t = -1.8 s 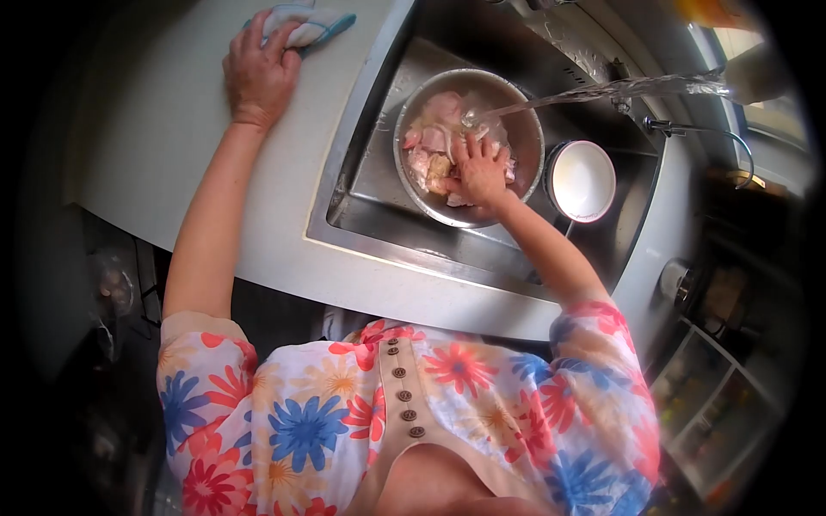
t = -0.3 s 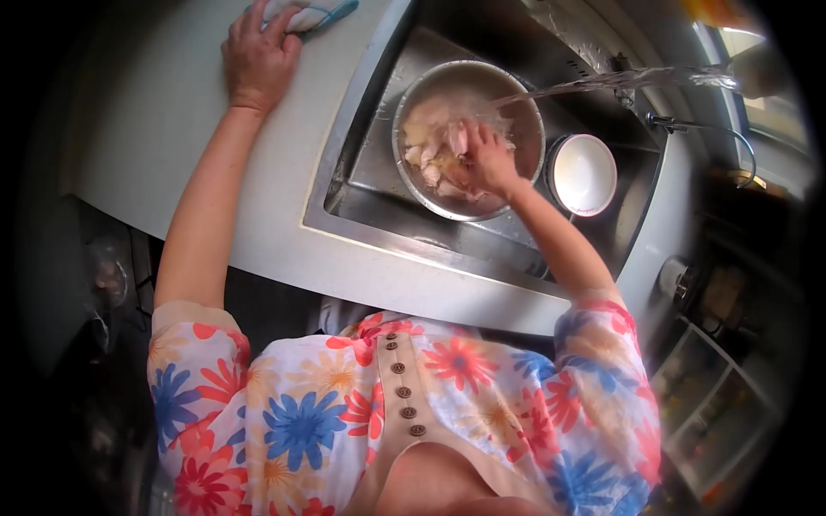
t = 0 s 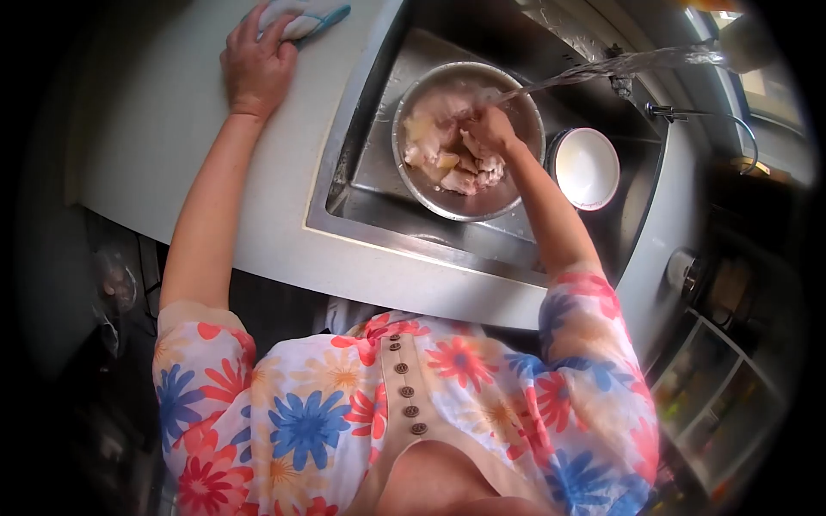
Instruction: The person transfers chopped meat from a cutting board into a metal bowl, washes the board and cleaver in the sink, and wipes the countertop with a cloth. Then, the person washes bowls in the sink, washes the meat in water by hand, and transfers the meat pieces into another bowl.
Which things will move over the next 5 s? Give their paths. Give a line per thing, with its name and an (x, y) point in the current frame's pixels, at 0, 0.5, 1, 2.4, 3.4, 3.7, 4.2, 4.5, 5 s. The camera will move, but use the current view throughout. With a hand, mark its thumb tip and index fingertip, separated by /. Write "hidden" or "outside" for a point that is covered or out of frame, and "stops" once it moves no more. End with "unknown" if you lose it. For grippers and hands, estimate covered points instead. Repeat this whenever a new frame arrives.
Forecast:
white cloth with blue trim: (302, 19) (306, 16) (310, 13) (311, 10) (304, 14) (307, 9) outside outside outside
large metal bowl: (469, 141) (469, 141) (469, 141) (469, 141) (469, 141) (469, 141) (469, 141) (447, 88) (317, 24)
raw meat pieces: (452, 144) (448, 135) (454, 138) (449, 138) (446, 132) (443, 132) (396, 103) (313, 33) (313, 33)
right hand: (460, 129)/(468, 116) (450, 149)/(469, 114) (430, 133)/(437, 103) (468, 163)/(467, 131) (478, 138)/(477, 138) (472, 134)/(469, 133) (480, 116)/(480, 96) (497, 129)/(496, 111) (622, 194)/(608, 172)

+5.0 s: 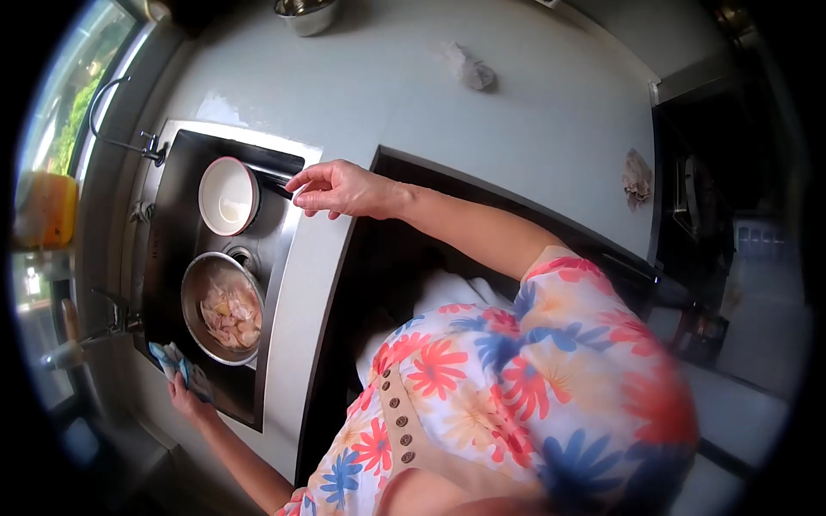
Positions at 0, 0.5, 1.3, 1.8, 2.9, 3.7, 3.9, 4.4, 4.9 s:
white cloth with blue trim: (181, 370) (683, 132) (574, 63) (608, 156) (396, 39) (401, 22) stops
crumpled white rag: (470, 68) (470, 68) (552, 94) (549, 93) (530, 130) stops
white bowl with red rim: (227, 196) (227, 196) (227, 196) (227, 196) (227, 196) (344, 125) (344, 123) (350, 98) (339, 127)
large metal bowl: (225, 308) (225, 308) (225, 308) (225, 308) (225, 308) (269, 317) (264, 327) stops
raw meat pieces: (231, 313) (231, 313) (231, 313) (231, 313) (286, 280) (265, 333) (262, 332) (273, 336) (257, 321)
left hand: (175, 370)/(173, 362) (611, 113)/(623, 89) (550, 95)/(537, 84) (533, 138)/(498, 90) (288, 268)/(281, 253) (323, 309)/(323, 299) (280, 283)/(274, 275) (283, 288)/(283, 281) (242, 233)/(249, 221)
right hand: (293, 201)/(286, 192) (699, 124)/(685, 105) (567, 75)/(558, 54) (599, 167)/(602, 143) (368, 50)/(367, 30) (350, 174)/(365, 171) (349, 170)/(352, 172) (346, 161)/(345, 156) (339, 172)/(334, 166)

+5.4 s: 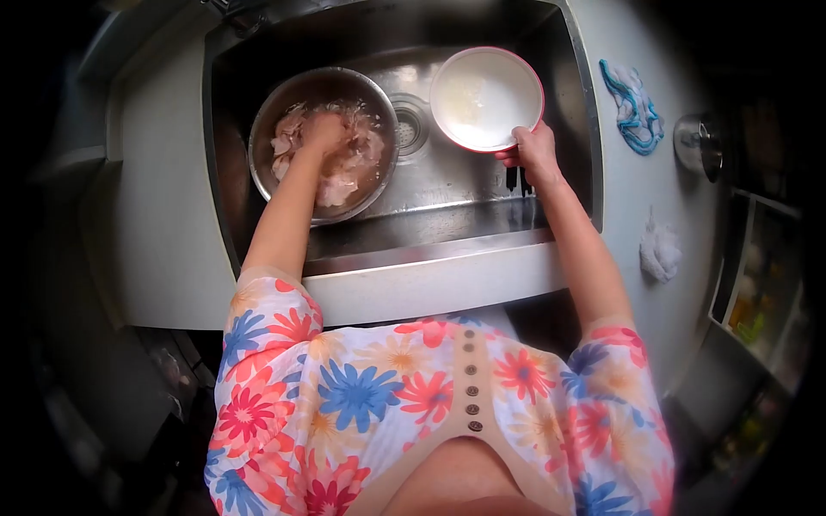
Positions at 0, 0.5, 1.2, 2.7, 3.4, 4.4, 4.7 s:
white bowl with red rim: (487, 99) (508, 77) (470, 92) (438, 75) (424, 72) (326, 62) (284, 90)
raw meat pieces: (325, 152) (335, 152) (337, 163) (354, 168) (349, 173) stops
left hand: (348, 134)/(347, 129) (376, 157)/(376, 152) (347, 137)/(343, 131) (360, 143)/(362, 133) (380, 71)/(379, 67) (314, 87)/(311, 48) (269, 110)/(278, 94)
right hand: (519, 134)/(514, 121) (532, 116)/(525, 109) (500, 129)/(494, 119) (465, 109)/(459, 98) (454, 106)/(449, 101) outside outside

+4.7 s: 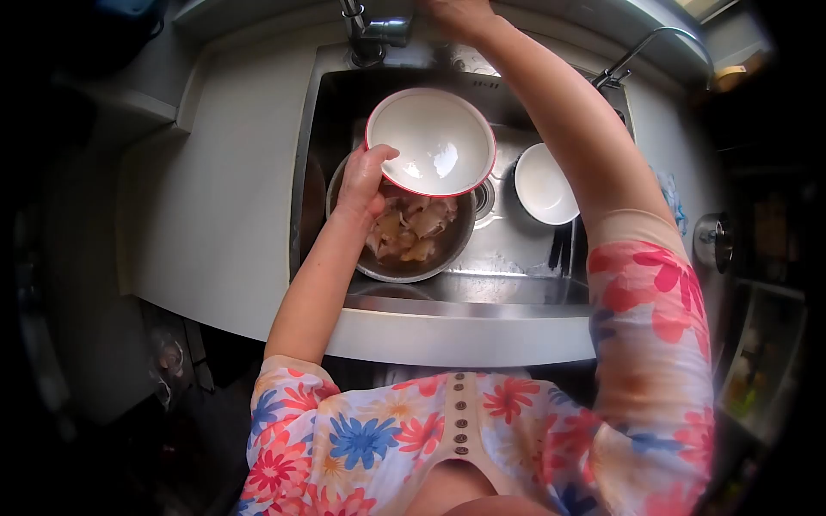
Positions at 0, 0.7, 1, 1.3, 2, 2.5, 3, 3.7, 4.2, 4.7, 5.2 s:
white bowl with red rim: (430, 142) (420, 138) (422, 142) (434, 148) (504, 162) (504, 176) (517, 195) (541, 183) (565, 181) (520, 165) (525, 203)
gray dish scrubber: hidden hidden hidden (441, 52) (463, 181) (467, 188) (489, 214) (541, 203) (516, 213) (564, 79) hidden
chrome faucet with filter: (356, 18) (375, 31) (369, 34) (365, 54) (530, 76) (530, 76) (530, 76) (530, 76) (530, 76) (530, 76) hidden
left hand: (391, 149)/(393, 134) (384, 134)/(389, 129) (388, 138)/(393, 132) (398, 143)/(400, 134) (467, 140)/(470, 141) (471, 149)/(473, 150) (492, 161)/(491, 159) (528, 165)/(521, 137) (549, 178)/(562, 150) (487, 158)/(488, 126) (490, 176)/(497, 179)
right hand: (432, 11)/outside (434, 8)/(441, 16) outside (433, 36)/(431, 31) (475, 178)/(473, 172) (483, 199)/(477, 197) (500, 216)/(492, 209) (541, 209)/(547, 211) (525, 212)/(519, 204) (576, 77)/(579, 73) (554, 220)/(546, 213)

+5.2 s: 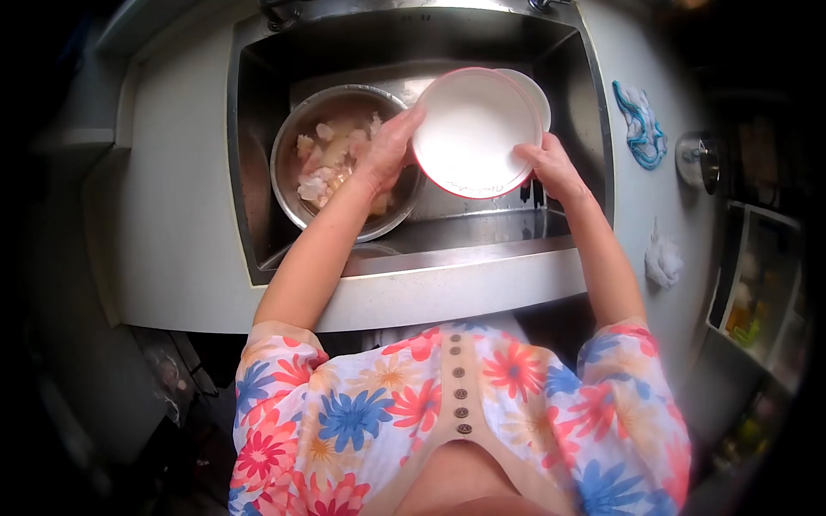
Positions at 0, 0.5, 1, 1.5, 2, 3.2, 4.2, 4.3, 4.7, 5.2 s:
white bowl with red rim: (476, 133) (540, 173) (496, 174) (470, 192) stops
raw meat pieces: (337, 163) (337, 163) (359, 176) (347, 193) (376, 171) (336, 184) (386, 192) (378, 194) (371, 197) (368, 197)
left hand: (424, 108)/(439, 112) (496, 115)/(513, 132) (382, 145)/(366, 112) (344, 195)/(344, 160) (369, 186)/(372, 153) (453, 196)/(452, 158) (375, 203)/(384, 177) (370, 204)/(380, 181) (361, 201)/(372, 188) (354, 201)/(360, 192)
right hand: (520, 150)/(510, 145) (577, 188)/(567, 176) (537, 175)/(530, 153) (498, 188)/(500, 170) (396, 159)/(392, 138) (458, 172)/(456, 161) (401, 168)/(396, 156) (399, 169)/(396, 162) (398, 178)/(393, 167) (491, 163)/(494, 146)

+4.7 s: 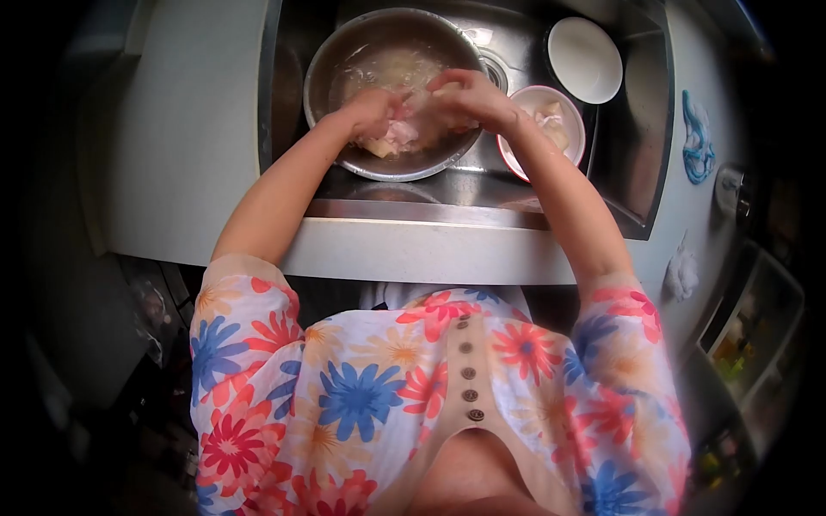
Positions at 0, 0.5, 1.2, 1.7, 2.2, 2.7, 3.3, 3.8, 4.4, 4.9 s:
raw meat pieces: (398, 124) (391, 125) (505, 117) (523, 127) (523, 127) (523, 127) (508, 120) (499, 122) stops
left hand: (379, 130)/(395, 117) (372, 129)/(380, 119) (485, 125)/(502, 105) (401, 117)/(403, 83) (388, 149)/(397, 133) (389, 86)/(403, 83) (507, 106)/(502, 82) (426, 90)/(437, 75) (385, 103)/(392, 85) (423, 96)/(439, 77)
right hand: (438, 103)/(430, 92) (546, 109)/(548, 92) (524, 95)/(508, 90) (547, 138)/(549, 123) (417, 117)/(410, 99) (402, 95)/(400, 94) (519, 90)/(511, 87) (528, 109)/(536, 101) (492, 103)/(490, 96) (456, 91)/(451, 81)

